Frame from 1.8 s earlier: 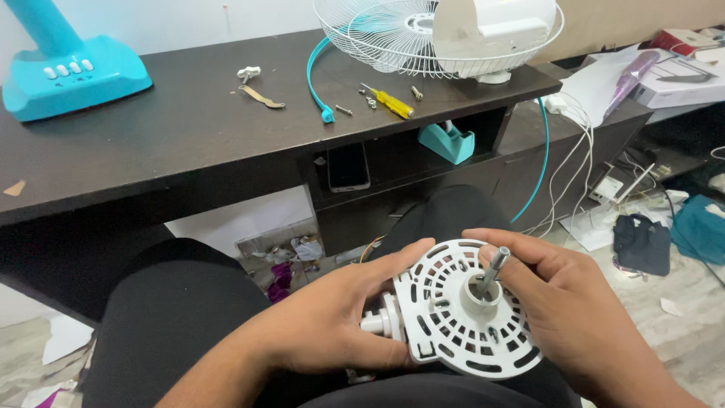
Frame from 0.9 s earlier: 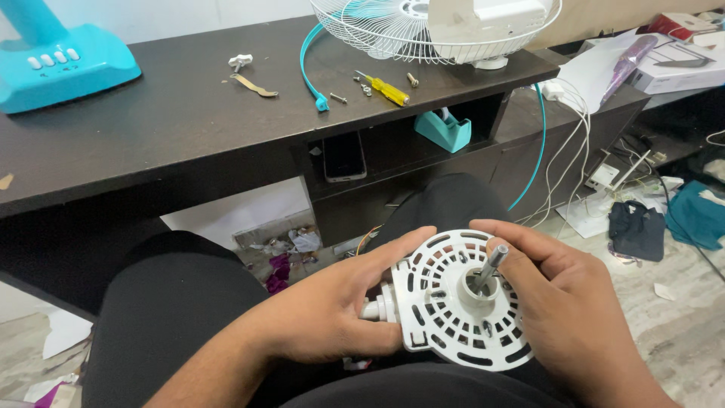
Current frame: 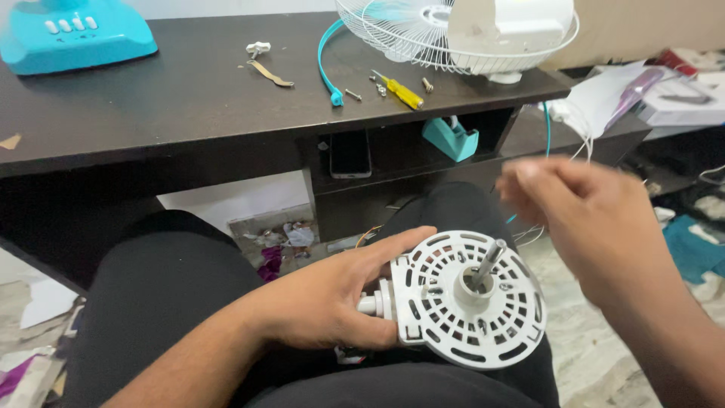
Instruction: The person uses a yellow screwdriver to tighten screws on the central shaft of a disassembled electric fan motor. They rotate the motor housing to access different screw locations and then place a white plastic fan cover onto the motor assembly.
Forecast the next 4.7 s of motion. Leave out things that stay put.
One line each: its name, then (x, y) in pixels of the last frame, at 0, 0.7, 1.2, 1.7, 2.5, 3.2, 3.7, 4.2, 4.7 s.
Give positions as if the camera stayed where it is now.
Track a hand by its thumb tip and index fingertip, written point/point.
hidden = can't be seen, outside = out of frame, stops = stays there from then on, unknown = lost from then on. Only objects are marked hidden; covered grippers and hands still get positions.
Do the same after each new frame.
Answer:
small metal screw: (373, 79) (373, 79) (373, 79) hidden hidden hidden hidden (464, 256) (465, 260)
left hand: (403, 337)/(434, 234) (382, 334)/(422, 223) (386, 336)/(421, 225) (386, 340)/(425, 226) (386, 340)/(424, 229) (403, 341)/(432, 224) (397, 341)/(428, 235) (405, 341)/(435, 236) (404, 342)/(429, 232)
right hand: (525, 166)/(508, 173) (416, 86)/(402, 81) (399, 63)/(389, 62) (382, 70)/(386, 71) (358, 75)/(353, 71) (354, 37)/(360, 42) (473, 239)/(468, 239) (501, 260)/(482, 253) (486, 256)/(476, 252)

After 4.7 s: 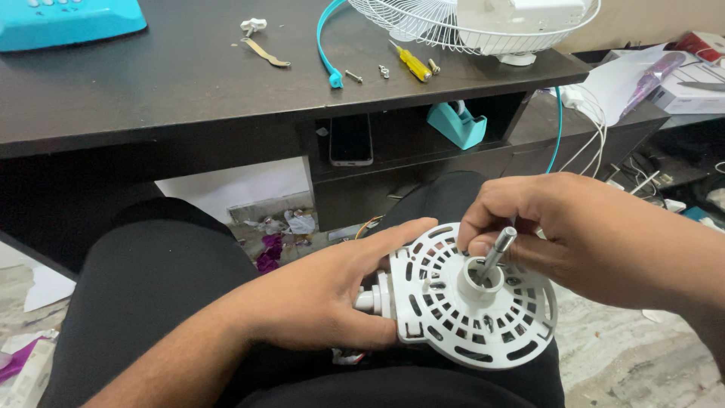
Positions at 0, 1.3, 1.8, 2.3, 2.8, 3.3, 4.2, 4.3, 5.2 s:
right hand: (488, 250)/(477, 245) (474, 254)/(466, 252) (504, 268)/(479, 256) (493, 265)/(473, 254) (489, 260)/(471, 250) (491, 259)/(471, 249) (482, 255)/(485, 252) (483, 261)/(478, 256) (505, 266)/(473, 251)

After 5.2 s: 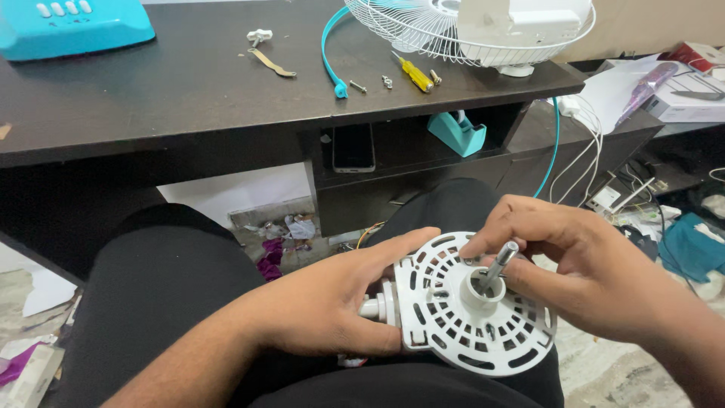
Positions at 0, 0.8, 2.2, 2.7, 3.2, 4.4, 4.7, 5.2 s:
fan motor with white slotted cover: (470, 301) (463, 305) (450, 304) (449, 298) (479, 313) (493, 309) stops
yellow screwdriver: (415, 74) (415, 74) (409, 71) (456, 38) (582, 181) (574, 191) stops
small metal screw: (469, 261) (455, 262) (438, 264) (436, 258) (477, 269) (490, 266) stops
left hand: (409, 347)/(433, 233) (437, 270)/(445, 256) (433, 275)/(459, 241) (437, 266)/(460, 235) (483, 281)/(508, 239) stops
right hand: (506, 272)/(473, 258) (496, 273)/(472, 259) (429, 83)/(436, 78) (497, 49)/(506, 62) (625, 142)/(621, 131) (620, 158)/(623, 135) (616, 167)/(619, 138) (617, 169)/(618, 138)

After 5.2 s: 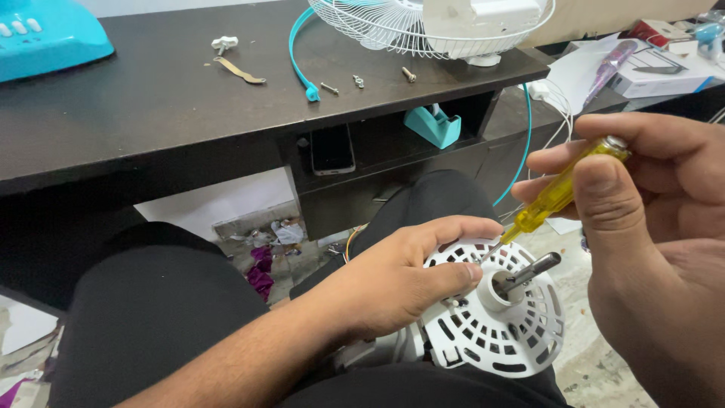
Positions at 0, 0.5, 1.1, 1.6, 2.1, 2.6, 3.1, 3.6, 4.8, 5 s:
yellow screwdriver: (554, 197) (550, 197) (541, 207) (530, 202) (525, 206) (533, 212) (529, 205) (514, 206) (523, 211) (526, 218)
left hand: (475, 274)/(496, 237) (478, 278)/(498, 243) (472, 276)/(495, 246) (476, 278)/(496, 246) (475, 278)/(494, 244) (476, 278)/(493, 248) (477, 279)/(497, 251) (472, 278)/(494, 252) (491, 279)/(509, 249) (481, 274)/(499, 238)
right hand: (595, 160)/(594, 127) (586, 160)/(587, 125) (584, 198)/(568, 139) (558, 187)/(563, 135) (547, 183)/(572, 140) (545, 184)/(574, 145) (538, 170)/(567, 137) (536, 186)/(543, 144) (538, 174)/(574, 129) (545, 177)/(584, 148)

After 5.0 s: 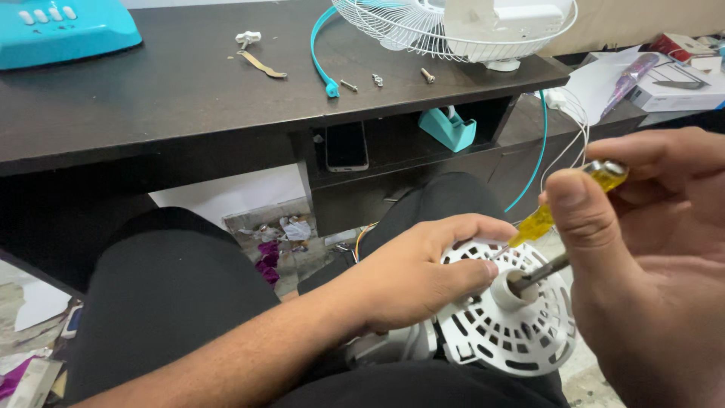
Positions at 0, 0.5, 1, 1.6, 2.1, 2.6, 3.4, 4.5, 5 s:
fan motor with white slotted cover: (496, 307) (493, 300) (493, 307) (488, 304) (493, 306) (487, 303) (489, 301) (488, 299) (484, 298)
yellow screwdriver: (543, 219) (556, 210) (560, 215) (539, 217) (530, 182) (523, 188) (528, 195) (519, 192) (520, 188)
left hand: (494, 274)/(512, 240) (480, 226)/(512, 176) (504, 140)/(517, 155) (642, 175)/(619, 151) (558, 138)/(576, 136) (566, 154)/(588, 135) (567, 166)/(595, 127) (557, 159)/(576, 116) (563, 151)/(567, 135)
right hand: (564, 179)/(604, 152) (584, 168)/(599, 145) (593, 184)/(555, 169) (569, 180)/(533, 186) (558, 198)/(508, 177) (539, 200)/(511, 193) (552, 199)/(506, 195) (539, 201)/(500, 185) (529, 205)/(496, 192)

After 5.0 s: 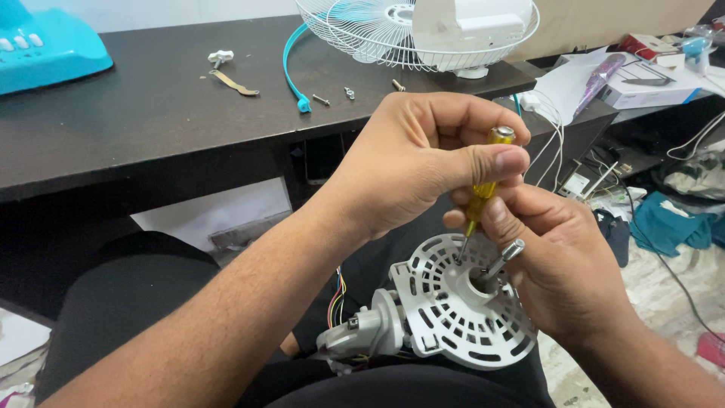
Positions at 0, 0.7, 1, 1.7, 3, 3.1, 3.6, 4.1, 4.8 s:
fan motor with white slotted cover: (458, 303) (454, 305) (453, 302) (450, 306) (438, 308) (439, 307) (440, 303) (451, 301) (450, 303)
yellow screwdriver: (483, 194) (484, 188) (480, 192) (475, 193) (461, 199) (461, 199) (457, 189) (389, 129) (133, 78)
small metal screw: (459, 260) (455, 261) (453, 258) (450, 263) (434, 266) (435, 265) hidden hidden hidden
left hand: (514, 158)/(520, 141) (506, 152)/(533, 149) (514, 159)/(521, 135) (495, 157)/(514, 163) (486, 159)/(502, 160) (482, 158)/(501, 161) (466, 151)/(496, 155) (356, 75)/(381, 76) (136, 72)/(140, 67)
right hand: (494, 209)/(464, 197) (486, 215)/(461, 196) (484, 213)/(466, 203) (483, 216)/(459, 205) (457, 216)/(446, 200) (454, 218)/(446, 201) (445, 223)/(447, 207) (466, 202)/(434, 214) (474, 200)/(436, 220)

